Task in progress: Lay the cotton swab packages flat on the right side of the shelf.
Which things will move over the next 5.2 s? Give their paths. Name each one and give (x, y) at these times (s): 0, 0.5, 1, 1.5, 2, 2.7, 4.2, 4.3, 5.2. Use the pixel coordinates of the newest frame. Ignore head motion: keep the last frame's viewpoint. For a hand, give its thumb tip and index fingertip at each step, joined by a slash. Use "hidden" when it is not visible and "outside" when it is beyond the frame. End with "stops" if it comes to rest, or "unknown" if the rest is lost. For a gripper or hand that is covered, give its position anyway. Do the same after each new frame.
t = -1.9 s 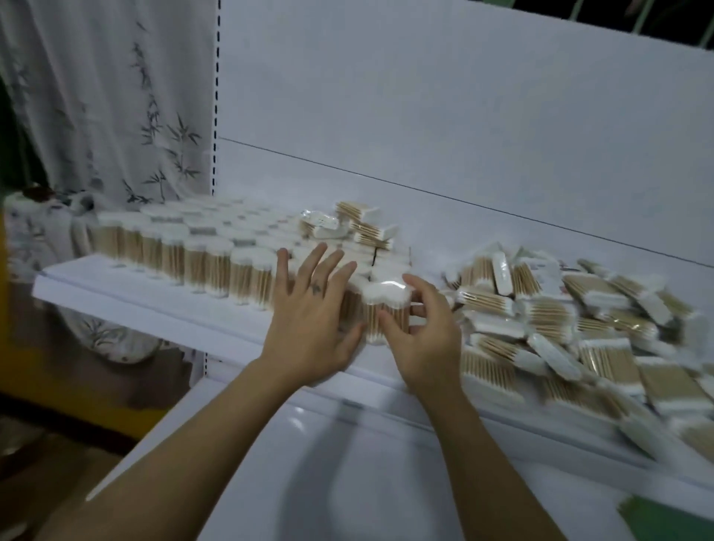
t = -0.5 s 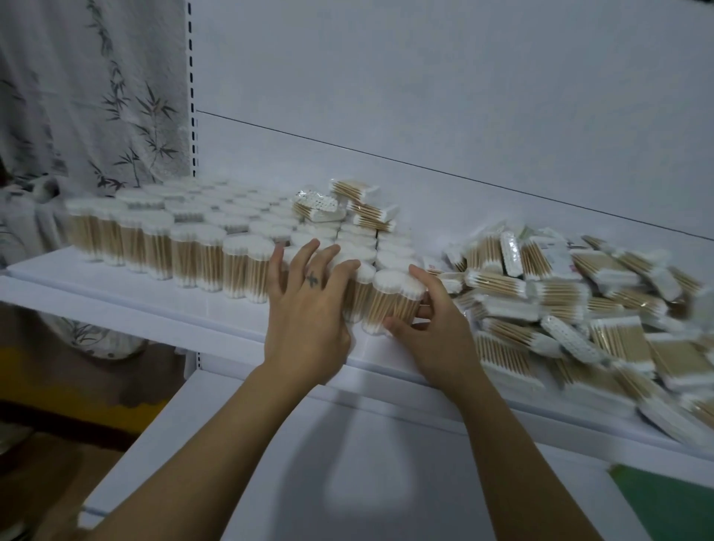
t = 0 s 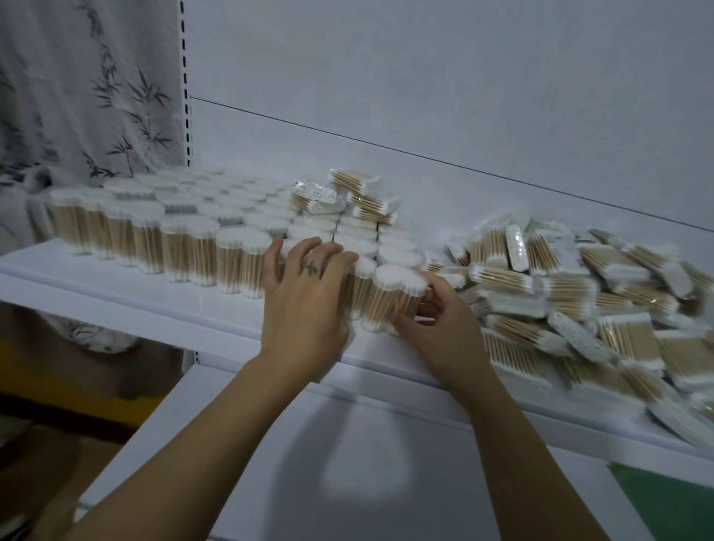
round swab tub with green label: hidden hidden hidden hidden hidden hidden (547, 227) (558, 223) (516, 181)
left hand: (328, 307)/(347, 263) (322, 321)/(345, 266) (342, 300)/(350, 260) (412, 288)/(409, 252) (516, 270)/(512, 222) (600, 251)/(586, 215) (534, 227)/(540, 212) (544, 218)/(552, 202) (508, 207)/(494, 157)
right hand: (390, 319)/(404, 274) (389, 323)/(404, 290) (382, 324)/(411, 275) (417, 314)/(452, 238) (531, 290)/(551, 222) (626, 259)/(620, 217) (578, 265)/(560, 240) (578, 267)/(560, 242) (521, 154)/(512, 172)

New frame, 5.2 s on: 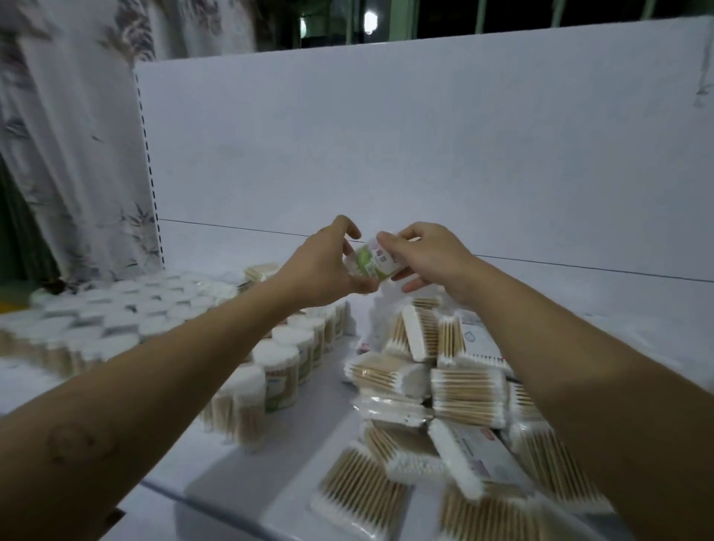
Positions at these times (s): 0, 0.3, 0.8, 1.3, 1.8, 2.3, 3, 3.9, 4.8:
round swab tub with green label: (375, 260) (359, 282) (349, 314) (349, 320) stops
left hand: (379, 286)/(360, 237) (338, 292)/(337, 269) (327, 309)/(335, 285) (323, 321)/(337, 293) (322, 320)/(335, 301) (327, 298)/(338, 284) (319, 296)/(339, 302) (336, 295)/(350, 286) (504, 352)/(498, 312)
right hand: (378, 232)/(390, 248) (348, 277)/(365, 255) (349, 320)/(356, 296) (345, 321)/(359, 312) (346, 313)/(352, 301) (354, 321)/(361, 298) (345, 311)/(348, 303) (364, 300)/(368, 271) (546, 328)/(536, 287)

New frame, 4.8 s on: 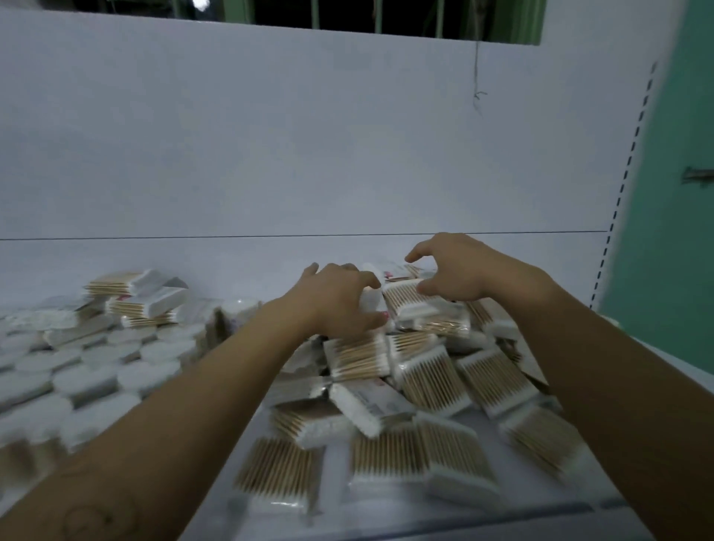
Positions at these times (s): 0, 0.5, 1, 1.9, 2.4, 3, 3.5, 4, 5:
round swab tub with green label: hidden (541, 315) (541, 315) (541, 315) (541, 315) (541, 315) (541, 315) (546, 305) (558, 278)
flat cotton swab packet: (411, 299) (409, 301) (408, 302) (393, 295) (409, 285) (428, 287) hidden hidden hidden
left hand: (390, 313)/(380, 281) (407, 316)/(393, 291) (396, 311)/(387, 291) (362, 311)/(346, 293) (376, 314)/(366, 290) (411, 294)/(413, 273) (501, 308)/(487, 284) (547, 315)/(531, 295) (544, 300)/(514, 250)
right hand: (417, 286)/(404, 256) (396, 330)/(399, 286) (394, 318)/(398, 282) (378, 308)/(381, 273) (412, 288)/(421, 275) (420, 295)/(412, 258) (506, 267)/(493, 250) (527, 319)/(539, 289) (560, 303)/(547, 271)

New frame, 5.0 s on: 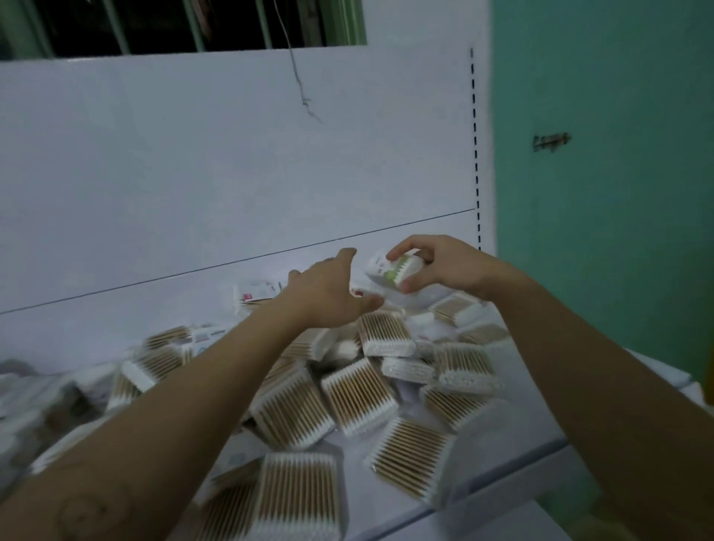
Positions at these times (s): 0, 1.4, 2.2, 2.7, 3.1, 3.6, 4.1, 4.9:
round swab tub with green label: (98, 394) (98, 394) (98, 394) (85, 405) (52, 410) (43, 406) (10, 437) (10, 437)
round swab tub with green label: (395, 269) outside (78, 426) (75, 432) (75, 432) (75, 432) (59, 435) (21, 385)
left hand: (384, 295)/(357, 248) outside outside/(32, 398) outside/(33, 418) outside/(25, 424) outside/(25, 419) outside/(21, 422) (35, 414)/(27, 330)
right hand: (404, 293)/(390, 263) outside/(9, 342) (58, 417)/(85, 380) (76, 411)/(93, 373) (55, 420)/(63, 390) (64, 413)/(69, 388) (32, 441)/(55, 389) outside/(31, 339)

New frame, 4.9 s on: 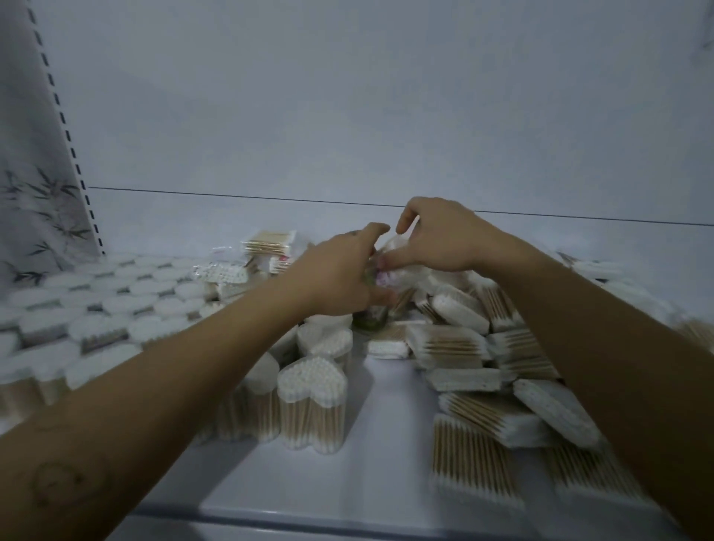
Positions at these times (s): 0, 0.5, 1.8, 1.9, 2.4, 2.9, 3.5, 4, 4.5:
round swab tub with green label: (390, 265) (366, 252) (380, 322) (380, 319) (384, 320) hidden hidden hidden hidden
flat swab packet with white label: hidden hidden hidden hidden hidden hidden (428, 324) (443, 272) (504, 223)
left hand: (401, 294)/(392, 219) (378, 261)/(365, 216) (383, 317)/(387, 292) (375, 311)/(387, 292) (399, 312)/(393, 286) (446, 335)/(458, 312) (433, 336)/(444, 310) (464, 323)/(465, 306) (495, 288)/(487, 270)
right hand: (371, 262)/(395, 229) (375, 325)/(383, 313) (416, 335)/(414, 336) (415, 323)/(408, 329) (443, 294)/(430, 294) (492, 360)/(463, 309) (477, 341)/(456, 314) (502, 263)/(482, 237) (540, 202)/(531, 192)

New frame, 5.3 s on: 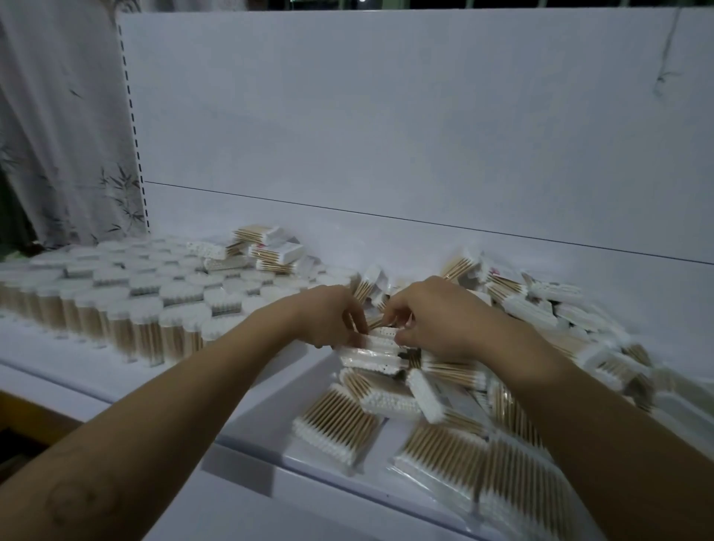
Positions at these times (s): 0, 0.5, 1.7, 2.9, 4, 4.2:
flat swab packet with red logo: (377, 330) (371, 325) (332, 319) (359, 232) (215, 278) (222, 281)
left hand: (366, 341)/(370, 334) (359, 291)/(365, 298) (314, 304)/(316, 296) (369, 260)/(352, 219) (194, 267)/(190, 251) (213, 263)/(215, 236)
right hand: (391, 334)/(380, 322) (384, 319)/(388, 291) (340, 330)/(336, 303) (356, 245)/(341, 212) (218, 267)/(213, 260) (252, 263)/(245, 258)

